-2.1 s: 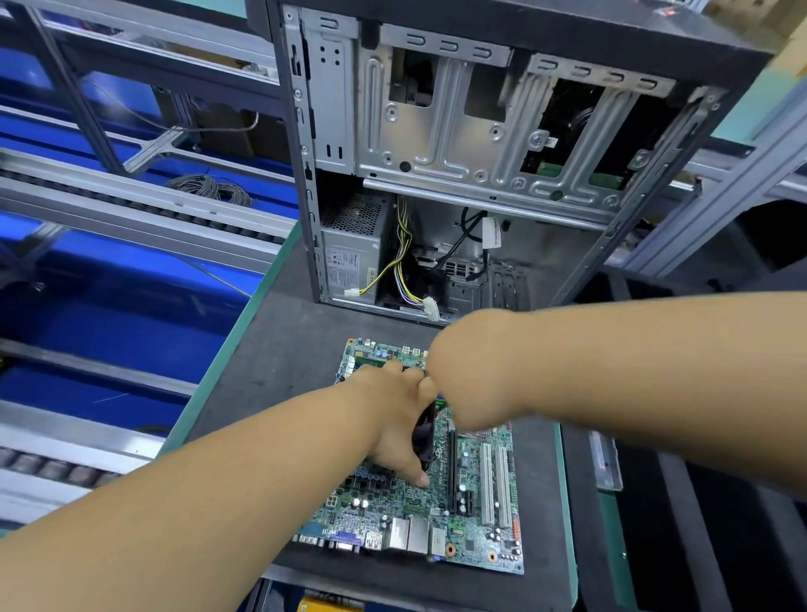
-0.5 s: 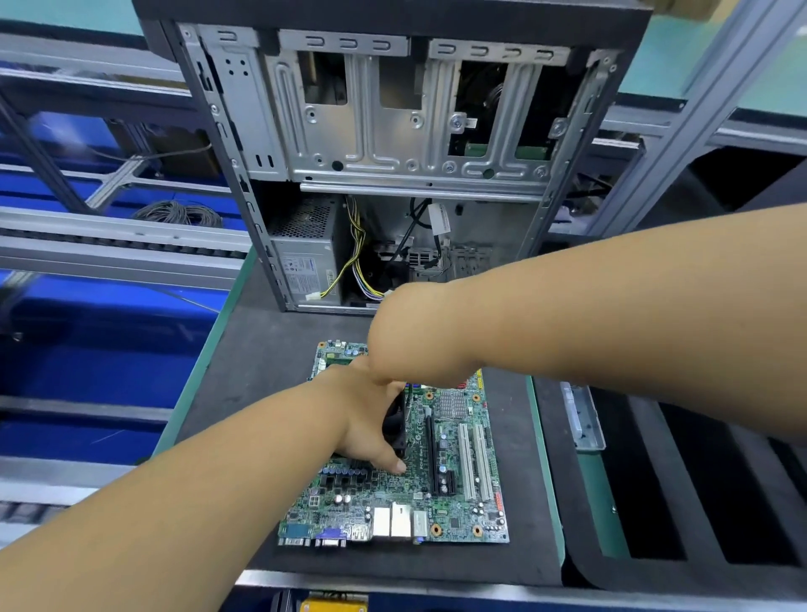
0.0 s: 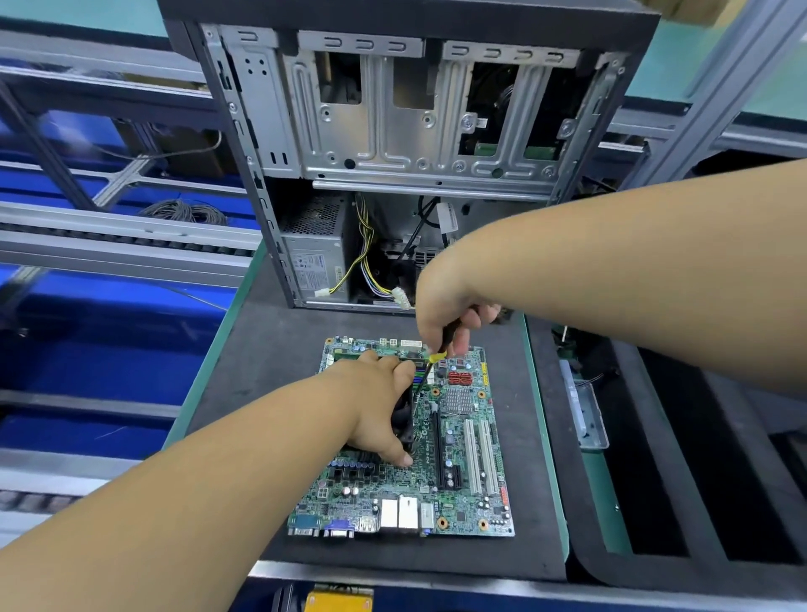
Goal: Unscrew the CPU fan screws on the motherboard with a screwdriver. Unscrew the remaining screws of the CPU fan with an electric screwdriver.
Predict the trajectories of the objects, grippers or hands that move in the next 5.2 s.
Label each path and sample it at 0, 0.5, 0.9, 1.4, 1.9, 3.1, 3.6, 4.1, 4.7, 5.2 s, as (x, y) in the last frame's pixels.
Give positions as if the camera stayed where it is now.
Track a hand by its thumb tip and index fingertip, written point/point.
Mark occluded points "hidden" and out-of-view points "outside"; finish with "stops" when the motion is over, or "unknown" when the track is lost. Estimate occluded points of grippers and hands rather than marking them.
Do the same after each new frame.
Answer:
yellow and black screwdriver: (438, 355) (435, 370) (430, 390) (558, 397) (573, 434) hidden hidden hidden (536, 520) hidden
blue electric screwdriver: hidden hidden hidden hidden hidden outside outside outside outside (457, 429)
left hand: (405, 464)/(412, 369) (406, 466)/(407, 378) (411, 468)/(397, 381) (414, 471)/(387, 397) (431, 464)/(419, 396) outside outside outside (182, 502)/(191, 454) (399, 373)/(400, 340)
right hand: (435, 345)/(453, 345) (439, 360)/(445, 351) (439, 354)/(438, 363) (546, 396)/(564, 412) (555, 432)/(567, 427) outside outside outside (165, 541)/(144, 477) (381, 403)/(347, 302)

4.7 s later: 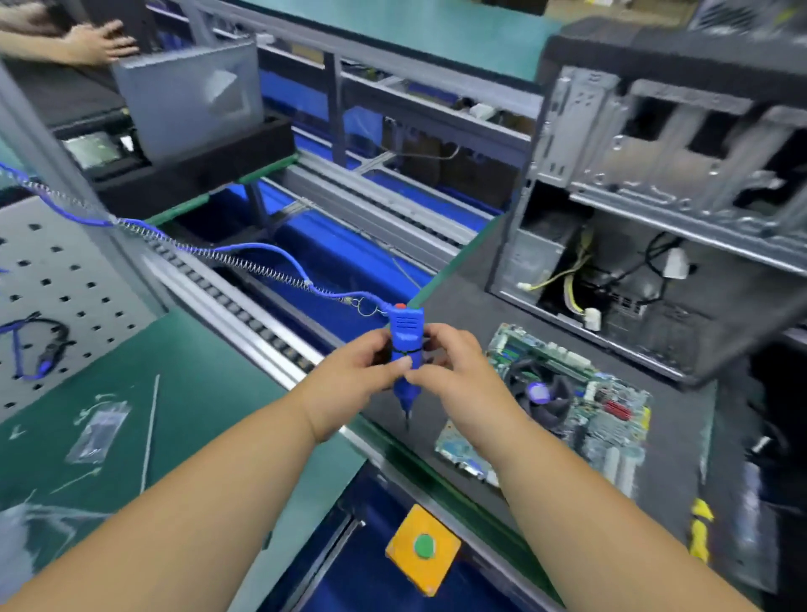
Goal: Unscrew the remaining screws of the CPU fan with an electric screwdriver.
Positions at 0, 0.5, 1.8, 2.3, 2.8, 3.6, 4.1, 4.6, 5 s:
blue electric screwdriver: (406, 357) (706, 350) (655, 344) (645, 345) (646, 344) (650, 343) (647, 340) (656, 346) (656, 344)
left hand: (408, 364)/(419, 340) (612, 344)/(614, 327) (567, 454)/(565, 381) (569, 452)/(569, 381) (571, 449)/(574, 377) (570, 448)/(570, 382) (570, 446)/(578, 378) stops
right hand: (410, 372)/(403, 333) (581, 362)/(594, 276) (675, 320)/(615, 346) (665, 318)/(604, 350) (645, 320)/(598, 355) (642, 312)/(614, 343) (636, 307)/(604, 341) (640, 310)/(608, 344) (643, 308)/(614, 342)

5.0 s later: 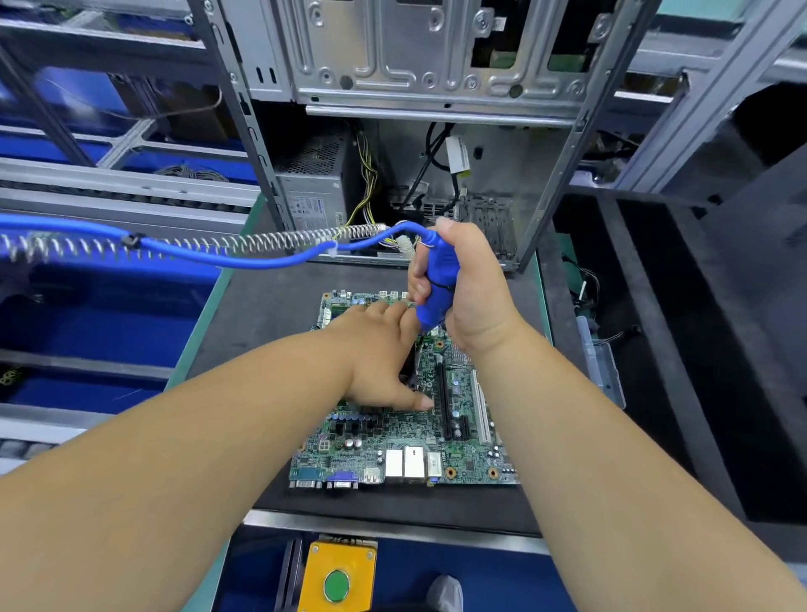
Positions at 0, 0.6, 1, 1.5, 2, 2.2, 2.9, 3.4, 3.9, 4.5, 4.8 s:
blue electric screwdriver: (439, 284) (437, 279) (472, 271) (475, 302) (461, 334) (457, 336) (450, 336) (443, 340) (455, 345) (444, 352) (452, 346)
left hand: (432, 400)/(419, 314) (428, 403)/(416, 319) (425, 410)/(394, 341) (431, 413)/(405, 341) (426, 414)/(408, 333) (426, 411)/(407, 331) (431, 408)/(412, 355) (430, 413)/(410, 360) (433, 419)/(414, 363) (433, 420)/(411, 380) (433, 416)/(413, 360)
right hand: (431, 225)/(421, 275) (429, 215)/(419, 267) (480, 206)/(457, 244) (482, 234)/(455, 287) (462, 271)/(433, 297) (460, 273)/(433, 301) (446, 277)/(425, 321) (437, 280)/(423, 329) (452, 292)/(433, 329) (433, 299)/(422, 335) (445, 301)/(442, 332)

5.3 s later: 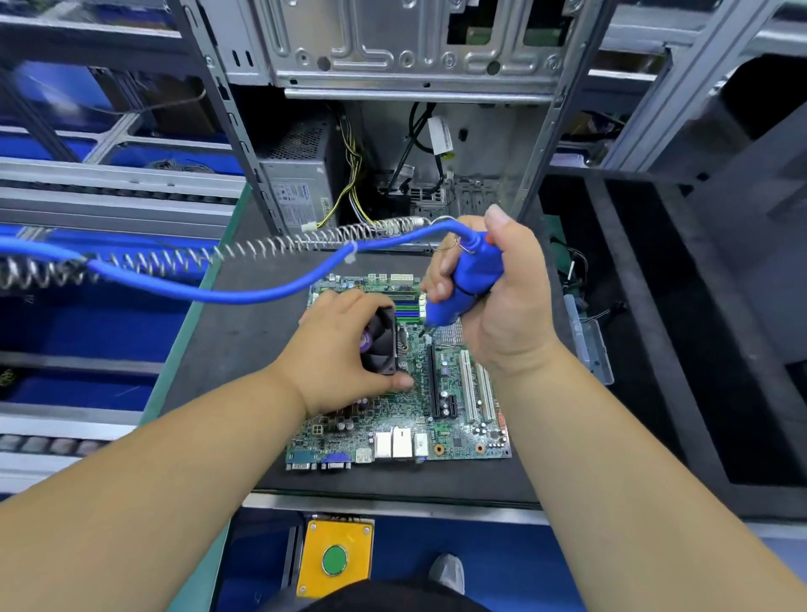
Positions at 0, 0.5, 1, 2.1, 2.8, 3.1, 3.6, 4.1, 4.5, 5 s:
blue electric screwdriver: (467, 281) (470, 267) (357, 260) (181, 347) (156, 358) (177, 346) (208, 321) (262, 255) (251, 251) (235, 258)
left hand: (412, 383)/(392, 311) (411, 391)/(395, 314) (350, 386)/(323, 304) (322, 379)/(316, 369) (351, 383)/(319, 332) (358, 378)/(341, 333) (361, 364)/(346, 330) (354, 383)/(339, 293) (343, 384)/(328, 309) (340, 378)/(334, 298)
right hand: (477, 218)/(446, 263) (474, 206)/(446, 249) (386, 191)/(369, 241) (263, 264)/(267, 310) (234, 279)/(250, 325) (253, 281)/(268, 318) (270, 249)/(278, 297) (333, 181)/(319, 222) (309, 196)/(303, 240) (285, 207)/(290, 253)

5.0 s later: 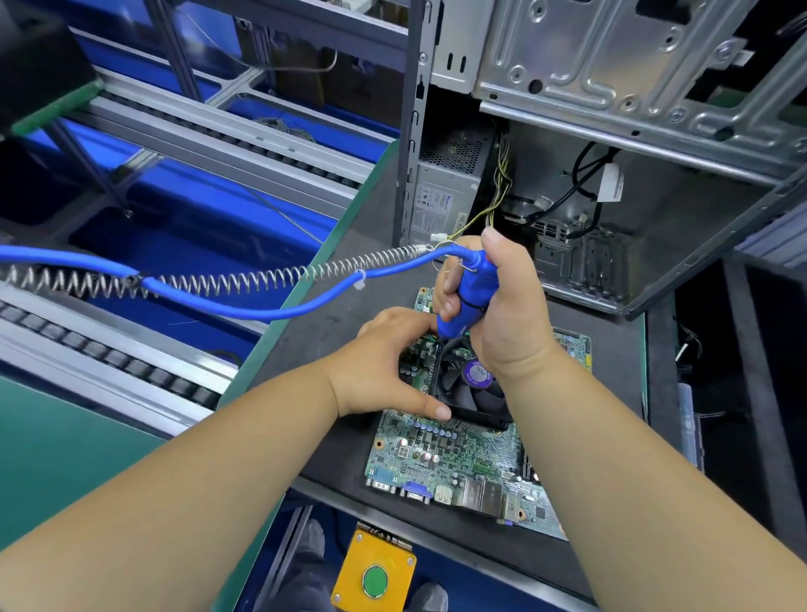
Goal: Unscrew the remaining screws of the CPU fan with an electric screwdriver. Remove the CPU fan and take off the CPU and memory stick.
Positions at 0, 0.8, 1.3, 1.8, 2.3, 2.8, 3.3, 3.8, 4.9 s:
blue electric screwdriver: (469, 298) (464, 293) (494, 274) (435, 278) (195, 457) (30, 534) outside outside outside
black CPU fan with heatsink: (474, 379) (474, 379) (474, 379) (474, 379) (474, 379) (474, 379) (474, 379) hidden (545, 349)
left hand: (452, 413)/(455, 322) (454, 411)/(462, 323) (455, 409)/(463, 321) (445, 340)/(445, 306) (213, 461)/(202, 444) (33, 553)/outside (2, 524)/outside (243, 437)/(224, 439) (535, 398)/(468, 335)
right hand: (471, 232)/(452, 275) (461, 237)/(450, 267) (514, 194)/(471, 248) (438, 288)/(425, 246) (242, 375)/(244, 323) (76, 451)/(75, 413) (72, 444)/(78, 409) (351, 390)/(353, 359) (548, 372)/(556, 315)

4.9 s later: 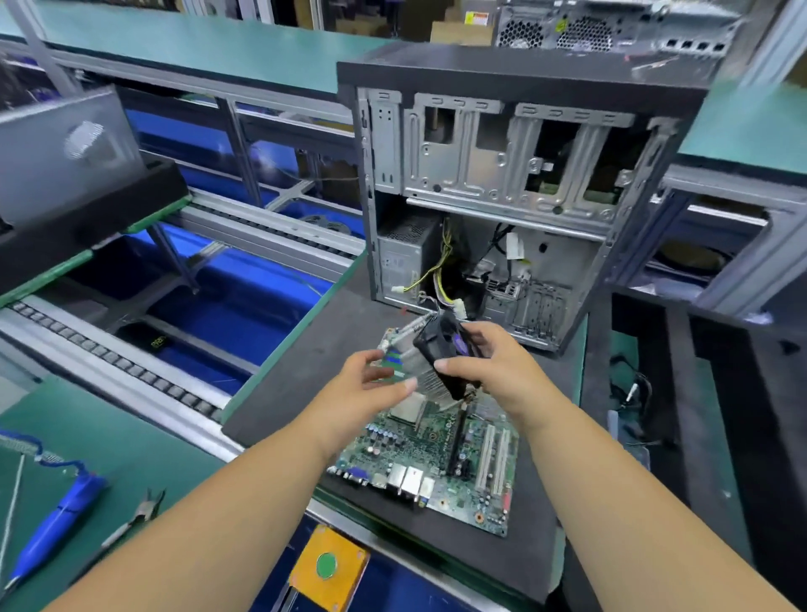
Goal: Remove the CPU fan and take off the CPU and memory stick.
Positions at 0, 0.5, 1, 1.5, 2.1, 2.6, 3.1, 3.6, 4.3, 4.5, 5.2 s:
black CPU fan with heatsink: (440, 356) (606, 390) (760, 440) (750, 420) (672, 385) (635, 410) stops
left hand: (414, 380)/(391, 349) (623, 427)/(593, 365) (779, 498)/(770, 411) (691, 442)/(693, 377) (570, 385)/(592, 359) (540, 385)/(563, 364) (482, 388)/(505, 376) (397, 405)/(417, 386) (406, 422)/(417, 385) (406, 422)/(418, 385) (393, 420)/(410, 381)
right hand: (434, 367)/(450, 332) (627, 412)/(624, 336) (765, 488)/(752, 399) (758, 442)/(751, 386) (676, 404)/(676, 359) (634, 424)/(646, 383) (581, 389)/(586, 364) (434, 415)/(439, 398) (409, 425)/(422, 401) (422, 395)/(426, 398) (433, 369)/(428, 371)

